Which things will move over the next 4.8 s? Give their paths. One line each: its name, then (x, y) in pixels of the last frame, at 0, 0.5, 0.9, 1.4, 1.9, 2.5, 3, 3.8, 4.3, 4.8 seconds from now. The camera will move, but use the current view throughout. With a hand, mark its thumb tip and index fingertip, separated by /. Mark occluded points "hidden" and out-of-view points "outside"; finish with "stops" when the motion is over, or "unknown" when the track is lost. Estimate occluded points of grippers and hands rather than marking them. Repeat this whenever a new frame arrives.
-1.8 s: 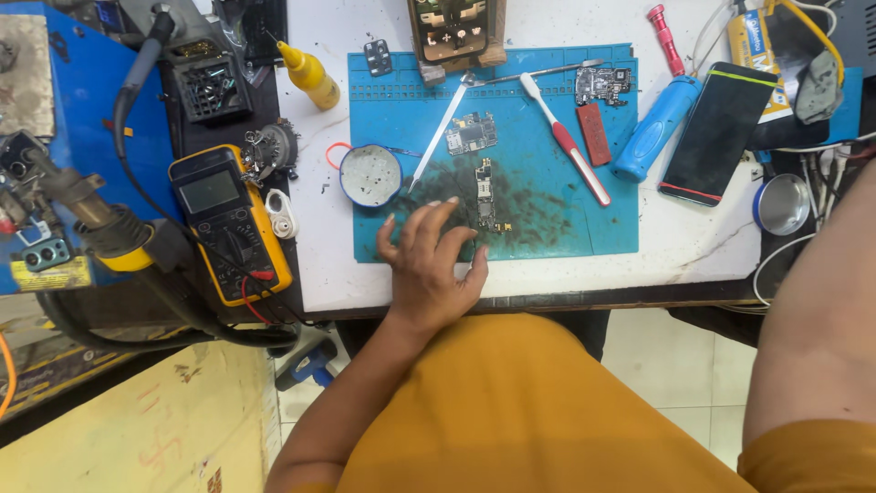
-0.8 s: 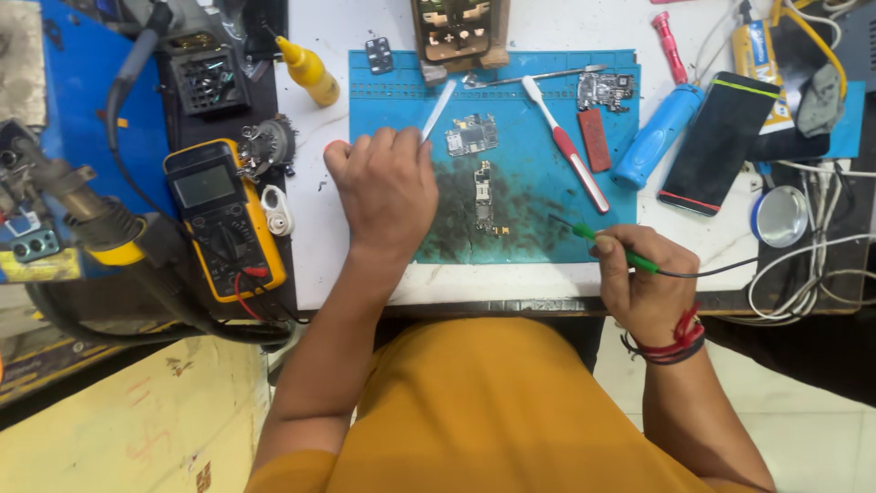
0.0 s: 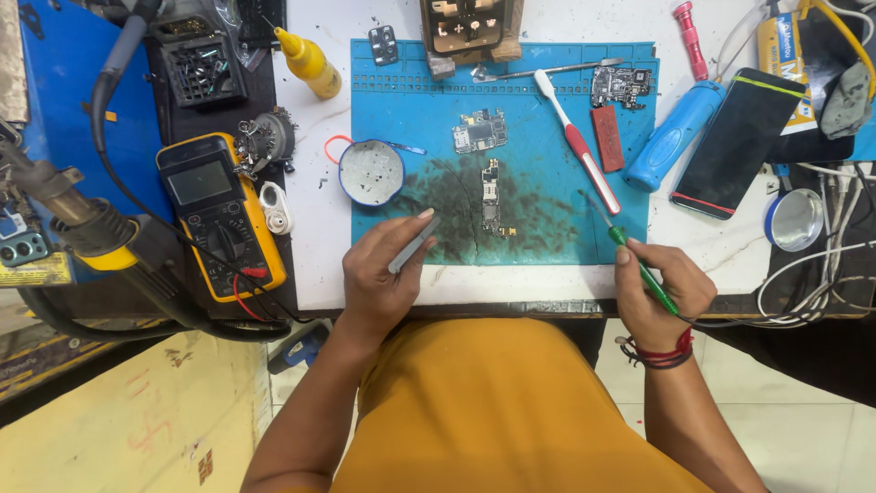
metal tweezers: (413, 245) (395, 246) (416, 209) (430, 211) stops
green soldering iron: (638, 266) (639, 267) (567, 249) (555, 245) (554, 245) (554, 245) (561, 244) (553, 246) stops
left hand: (432, 241)/(428, 213) (423, 239)/(414, 220) (448, 208)/(439, 203) (461, 206)/(452, 203) stops
right hand: (628, 248)/(635, 243) (630, 244)/(630, 246) (546, 236)/(554, 230) (530, 231)/(541, 230) (530, 230)/(541, 230) (531, 230)/(541, 231) (537, 227)/(546, 223) (528, 234)/(541, 232) stops

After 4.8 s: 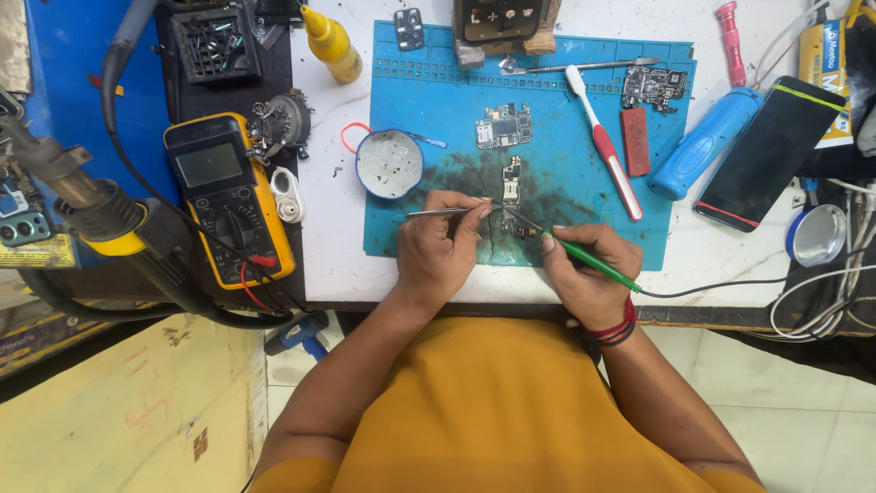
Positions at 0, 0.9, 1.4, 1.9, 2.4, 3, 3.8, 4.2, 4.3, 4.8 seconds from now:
long narrow phone circuit board: (512, 196) (512, 196) (512, 196) (512, 196) (499, 210) stops
right hand: (551, 236)/(561, 233) (555, 233)/(566, 232) (556, 231)/(568, 230) (516, 236)/(544, 207) (549, 220)/(558, 194) (559, 231)/(558, 231) stops

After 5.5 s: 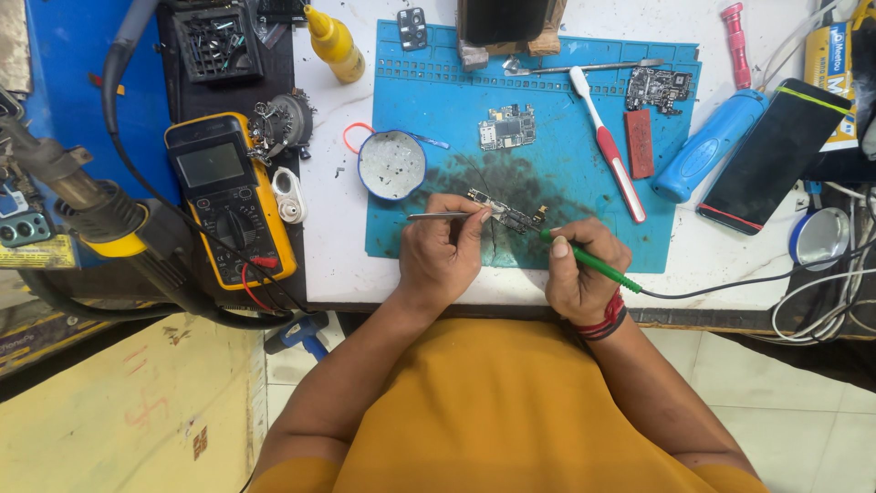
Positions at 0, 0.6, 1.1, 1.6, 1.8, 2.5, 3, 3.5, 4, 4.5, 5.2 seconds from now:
green soldering iron: (575, 252) (577, 252) (606, 235) (592, 225) (615, 239) (547, 242) (563, 260) (589, 248) (583, 249) stops
right hand: (562, 236)/(562, 234) (564, 236)/(565, 235) (584, 213)/(584, 215) (565, 205)/(576, 207) (595, 220)/(595, 213) (532, 249)/(532, 219) (540, 240)/(547, 212) (559, 228)/(565, 225) (560, 226)/(565, 227) (556, 220)/(561, 226) (554, 220)/(560, 227)

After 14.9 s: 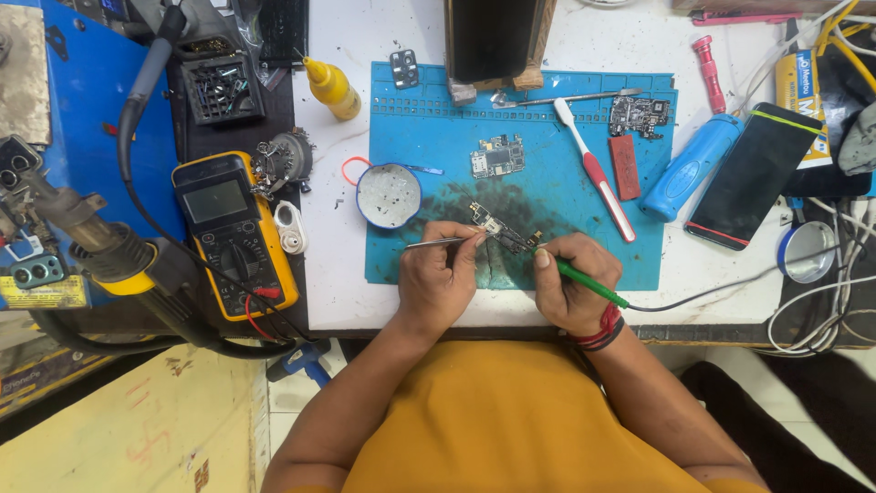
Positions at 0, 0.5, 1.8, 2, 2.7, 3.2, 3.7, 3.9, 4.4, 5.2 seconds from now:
green soldering iron: (569, 271) (568, 270) (568, 269) (567, 269) (571, 267) (568, 267) (566, 266) (564, 267) (575, 278) (562, 295)
right hand: (542, 246)/(549, 253) (541, 247)/(546, 252) (543, 244)/(548, 249) (541, 245)/(547, 252) (545, 242)/(549, 248) (542, 242)/(547, 247) (538, 242)/(544, 245) (538, 243)/(544, 245) (547, 250)/(551, 239) (536, 278)/(541, 254)

